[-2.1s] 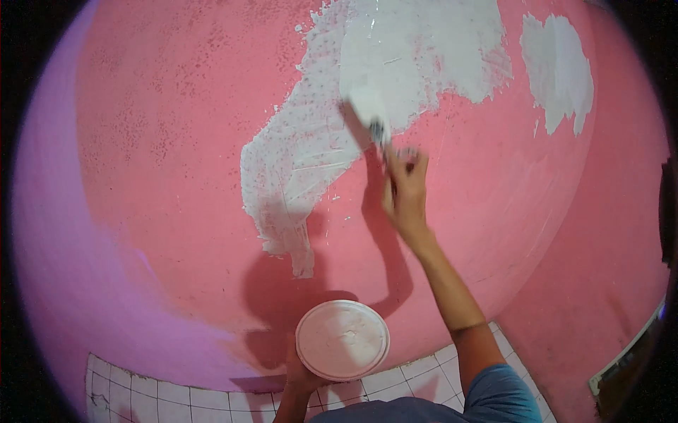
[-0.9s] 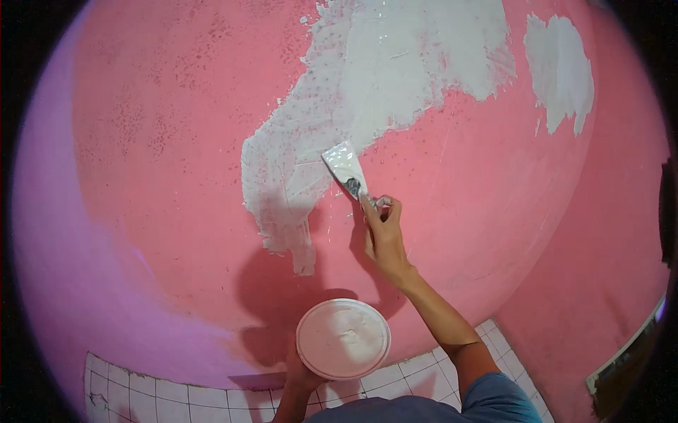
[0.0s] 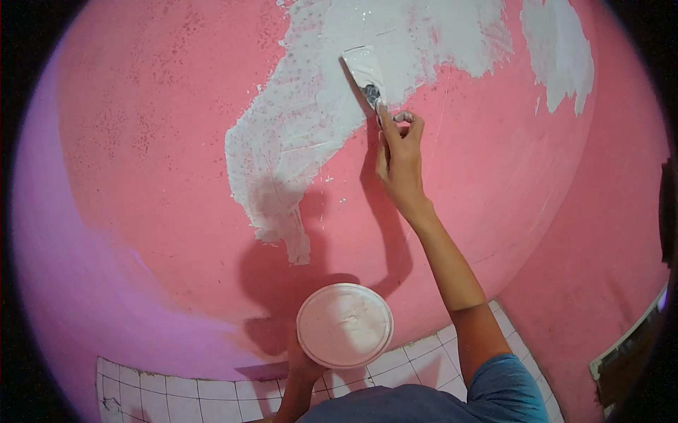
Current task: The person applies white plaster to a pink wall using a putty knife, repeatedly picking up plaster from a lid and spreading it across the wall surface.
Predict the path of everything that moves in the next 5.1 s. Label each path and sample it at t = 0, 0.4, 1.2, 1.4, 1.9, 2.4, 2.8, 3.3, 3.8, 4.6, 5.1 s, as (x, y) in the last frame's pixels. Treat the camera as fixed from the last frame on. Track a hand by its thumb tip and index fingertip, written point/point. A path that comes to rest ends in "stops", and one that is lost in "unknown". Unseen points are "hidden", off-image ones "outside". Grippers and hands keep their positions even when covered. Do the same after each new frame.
metal putty knife: (371, 93) (368, 155) (368, 103) (379, 183) (393, 56) (378, 60) (430, 115) (369, 55) (387, 86) (368, 38) (452, 89)
round white plastic lid: (344, 326) (341, 325) (344, 322) (346, 324) (367, 317) (383, 308) (377, 311) (379, 302) stops
left hand: (293, 322)/(323, 309) (288, 321)/(323, 309) (289, 318)/(323, 305) (293, 320)/(325, 308) (314, 321)/(341, 303) (332, 317)/(357, 294) (327, 315)/(351, 297) (326, 306)/(355, 291) (329, 304)/(366, 284) (320, 311)/(359, 289) (332, 303)/(356, 291)
right hand: (384, 152)/(378, 116) (384, 197)/(378, 166) (391, 157)/(384, 123) (397, 212)/(389, 185) (413, 104)/(409, 74) (412, 101)/(405, 72) (445, 142)/(440, 120) (401, 89)/(392, 66) (427, 122)/(415, 94) (404, 79)/(390, 50) (468, 125)/(465, 99)

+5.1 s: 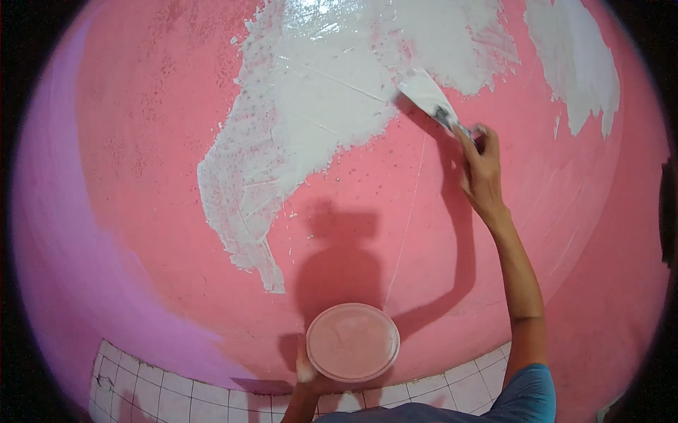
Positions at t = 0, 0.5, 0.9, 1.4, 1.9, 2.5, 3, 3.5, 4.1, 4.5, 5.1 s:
metal putty knife: (440, 113) (404, 76) (377, 15) (446, 69) outside outside (396, 2) (460, 99) (400, 75) (431, 66) (395, 346)
round white plastic lid: (353, 342) (351, 340) (349, 335) hidden hidden hidden hidden hidden (346, 351) (352, 350) (358, 383)
right hand: (462, 155)/(453, 123) (433, 106)/(419, 80) (418, 58)/(396, 20) (470, 112)/(460, 78) outside (394, 3)/outside (435, 45)/(414, 8) (472, 140)/(471, 108) (429, 110)/(417, 81) (455, 117)/(446, 77) (420, 365)/(414, 353)

